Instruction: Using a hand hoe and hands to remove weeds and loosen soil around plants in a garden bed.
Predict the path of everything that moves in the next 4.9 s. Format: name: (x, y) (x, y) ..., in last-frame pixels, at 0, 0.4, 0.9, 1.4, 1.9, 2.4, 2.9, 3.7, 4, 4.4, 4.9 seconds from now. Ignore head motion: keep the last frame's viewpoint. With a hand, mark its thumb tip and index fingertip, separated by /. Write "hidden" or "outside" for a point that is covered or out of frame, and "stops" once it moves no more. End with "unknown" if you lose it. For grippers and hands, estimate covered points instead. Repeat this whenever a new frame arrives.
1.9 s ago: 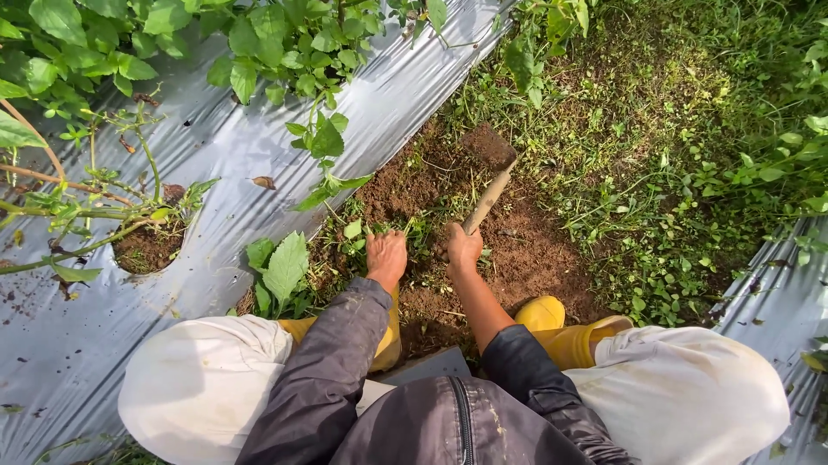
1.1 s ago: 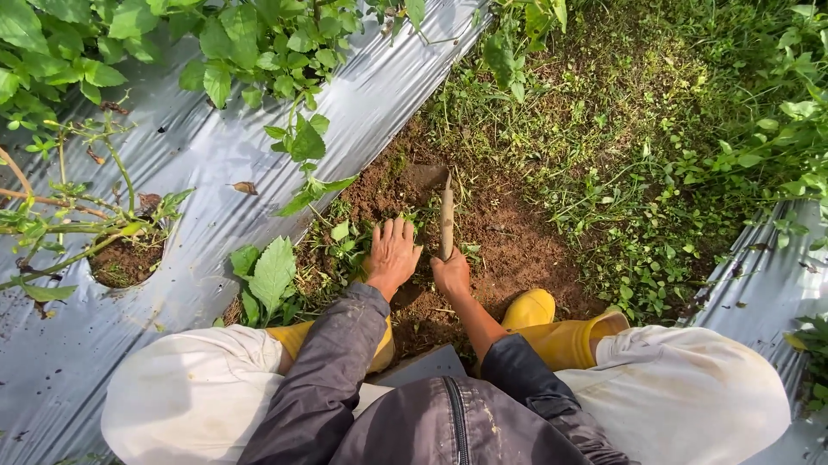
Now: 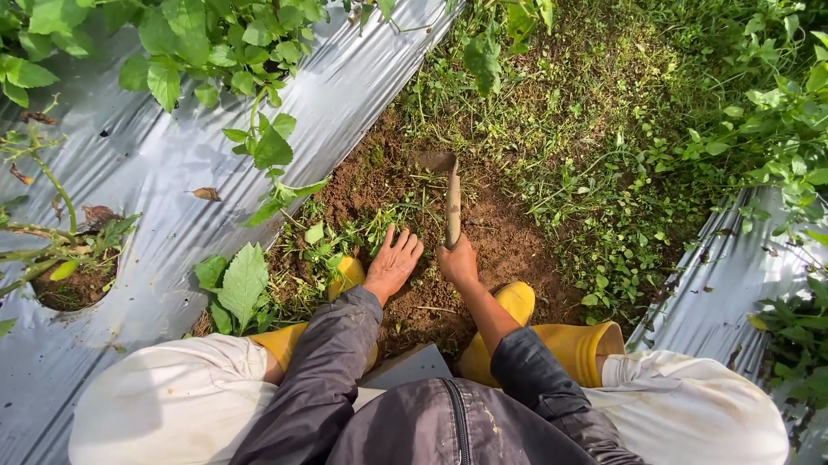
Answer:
hand hoe with wooden handle: (453, 207) (441, 256) (429, 231) (471, 214) (503, 220) (483, 233) (443, 214) (464, 204) (461, 230) (452, 241) (452, 241)
left hand: (402, 261)/(420, 245) (404, 249)/(427, 217) (390, 223)/(400, 196) (395, 219)/(391, 176) (431, 255)/(456, 241) (407, 228)/(409, 217) (401, 210)/(412, 179) (396, 218)/(393, 194) (397, 180)/(394, 159) (329, 140)/(318, 127) (305, 102)/(300, 98)
right hand: (443, 251)/(449, 244) (439, 306)/(445, 298) (426, 285)/(434, 274) (445, 254)/(455, 250) (481, 257)/(489, 258) (457, 272)/(467, 273) (436, 267)/(447, 262) (437, 250)/(443, 253) (432, 263)/(443, 272) (429, 199)/(451, 189) (359, 62)/(376, 40)

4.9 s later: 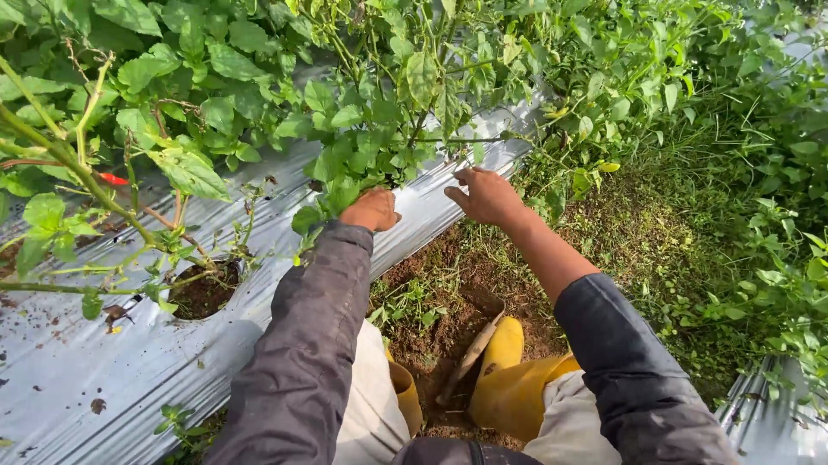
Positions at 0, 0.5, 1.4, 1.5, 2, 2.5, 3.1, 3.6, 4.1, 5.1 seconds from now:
broad-leaved weed clump: (347, 149) (347, 149) (347, 149) (347, 149) (353, 148) (351, 134) (350, 142) (360, 125) (351, 129) (360, 127)
left hand: (395, 212)/(388, 210) (389, 214)/(388, 193) (386, 223)/(386, 194) (390, 226)/(385, 196) (395, 228)/(391, 197) (347, 205)/(350, 201) (371, 198)/(361, 204) (360, 220)/(363, 199) (355, 209)/(354, 184) (354, 222)/(351, 183)
right hand: (448, 192)/(458, 181) (397, 172)/(421, 169) (408, 193)/(423, 178) (410, 178)/(424, 166) (401, 167)/(409, 154) (405, 165)/(407, 162) (388, 198)/(390, 166) (386, 186)/(389, 182) (380, 178)/(391, 183) (411, 159)/(410, 168)

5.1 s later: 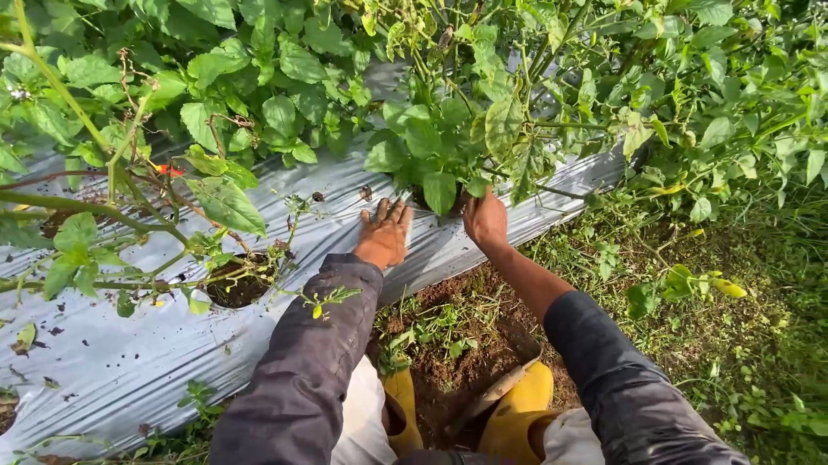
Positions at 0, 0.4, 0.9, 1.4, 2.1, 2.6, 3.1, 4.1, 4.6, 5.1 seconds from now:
broad-leaved weed clump: (427, 152) (414, 168) (410, 160) (420, 152) (417, 153) (402, 166) (401, 171) (397, 171) (429, 171) (413, 312)
left hand: (403, 249)/(408, 210) (404, 245)/(406, 226) (410, 237)/(410, 205) (404, 242)/(414, 213) (404, 243)/(414, 218) (396, 254)/(405, 225) (408, 241)/(410, 224) (402, 246)/(410, 226) (371, 223)/(383, 213) (415, 253)/(412, 223)
right hand: (473, 195)/(470, 203) (441, 206)/(444, 199) (436, 208)/(443, 205) (435, 192)/(446, 199) (412, 190)/(433, 194) (415, 204)/(435, 200) (420, 184)/(439, 184) (421, 201)/(433, 199) (435, 222)/(441, 220) (468, 326)/(463, 317)

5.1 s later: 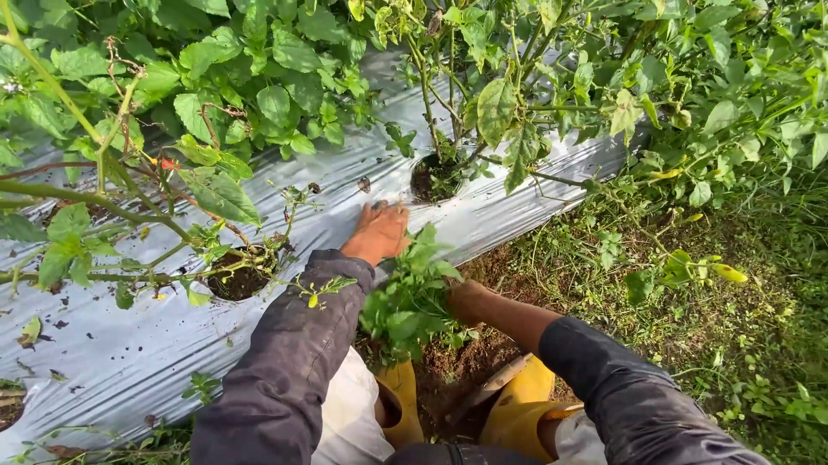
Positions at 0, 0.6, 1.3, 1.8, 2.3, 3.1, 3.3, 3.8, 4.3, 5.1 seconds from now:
broad-leaved weed clump: (409, 297) (405, 325) stops
left hand: (410, 239)/(407, 209) (412, 248)/(411, 215) (415, 249)/(418, 211) (411, 231)/(415, 207) (416, 239)/(409, 211) (413, 237)/(415, 206) (415, 231)/(414, 202) (293, 198)/(279, 179) (259, 171)/(230, 165) (256, 160)/(240, 167)
right hand: (464, 310)/(459, 302) (426, 190)/(434, 177) (441, 181)/(445, 189) (423, 253)/(433, 256) (447, 188)/(460, 189) (452, 201)/(461, 205) (422, 266)/(440, 268) (408, 292)/(407, 280) (355, 227)/(357, 218) (283, 98)/(298, 100)

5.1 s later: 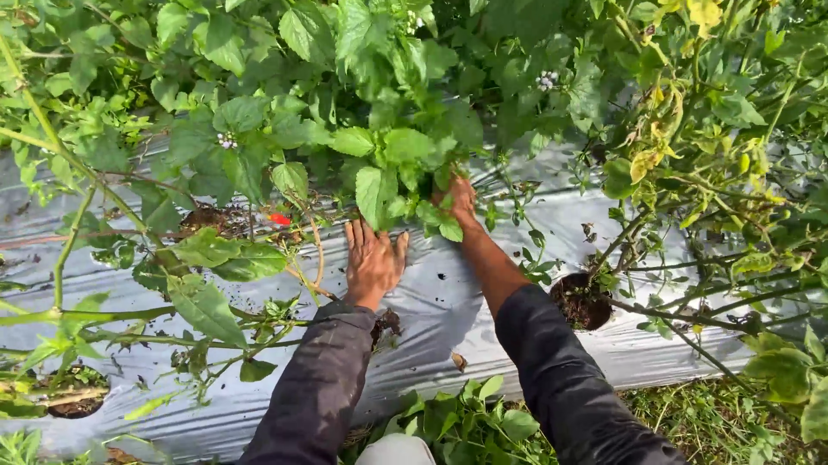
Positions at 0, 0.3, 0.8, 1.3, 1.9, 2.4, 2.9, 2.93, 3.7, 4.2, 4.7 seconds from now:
narrow-leaved weed clump: (433, 149) (433, 150) (427, 163) (410, 148) (454, 135) (423, 152) (467, 127) (466, 124) (478, 123) (461, 151) (418, 163)
left hand: (403, 238)/(383, 237) (401, 243)/(376, 225) (404, 234)/(382, 233) (413, 239)/(384, 215) (415, 232)/(384, 209) (420, 233)/(390, 206) (425, 232)/(395, 212) (426, 232)/(396, 212) (421, 229)/(394, 218) (416, 234)/(388, 211) (415, 235)/(388, 211)
right hand: (431, 178)/(441, 180) (456, 163)/(467, 170) (460, 190)/(464, 187) (424, 176)/(431, 172) (467, 152)/(463, 161) (444, 187)/(460, 183) (466, 149)/(516, 128) (465, 147)/(514, 128) (492, 149)/(504, 156) (469, 188)/(495, 174) (430, 197)/(451, 193)

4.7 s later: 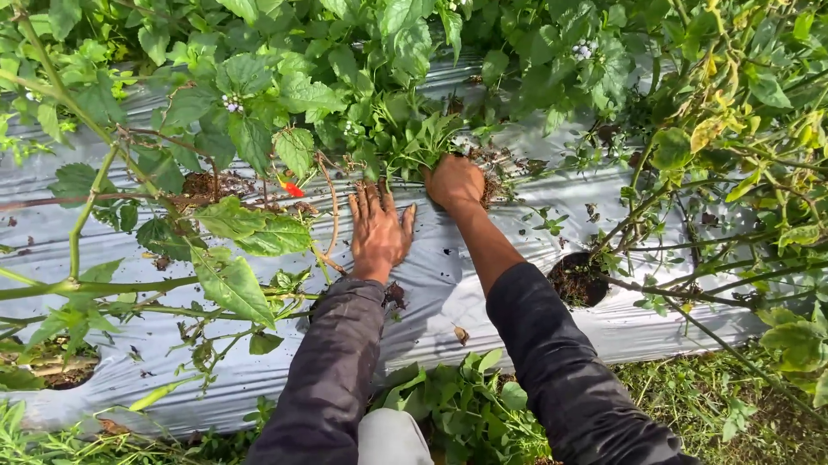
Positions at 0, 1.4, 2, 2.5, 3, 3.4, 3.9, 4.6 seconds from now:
narrow-leaved weed clump: (414, 136) (491, 225) (555, 444) outside outside stops
thin dry brown stalk: (334, 201) (334, 201) (334, 201) (334, 201) (334, 201) (334, 201) (411, 242) (421, 288)
left hand: (409, 206)/(382, 182) (407, 224)/(388, 207) (477, 369)/(464, 363) (511, 445)/(508, 424) (375, 333)/(355, 325) (349, 316)/(344, 314) (344, 310)/(351, 304) (351, 311)/(350, 305)
right hand: (425, 170)/(447, 167) (483, 257)/(503, 248) (536, 413)/(560, 391) outside/(519, 426) (411, 307)/(409, 294) (383, 294)/(376, 274) (394, 269)/(390, 278) (410, 312)/(397, 330)

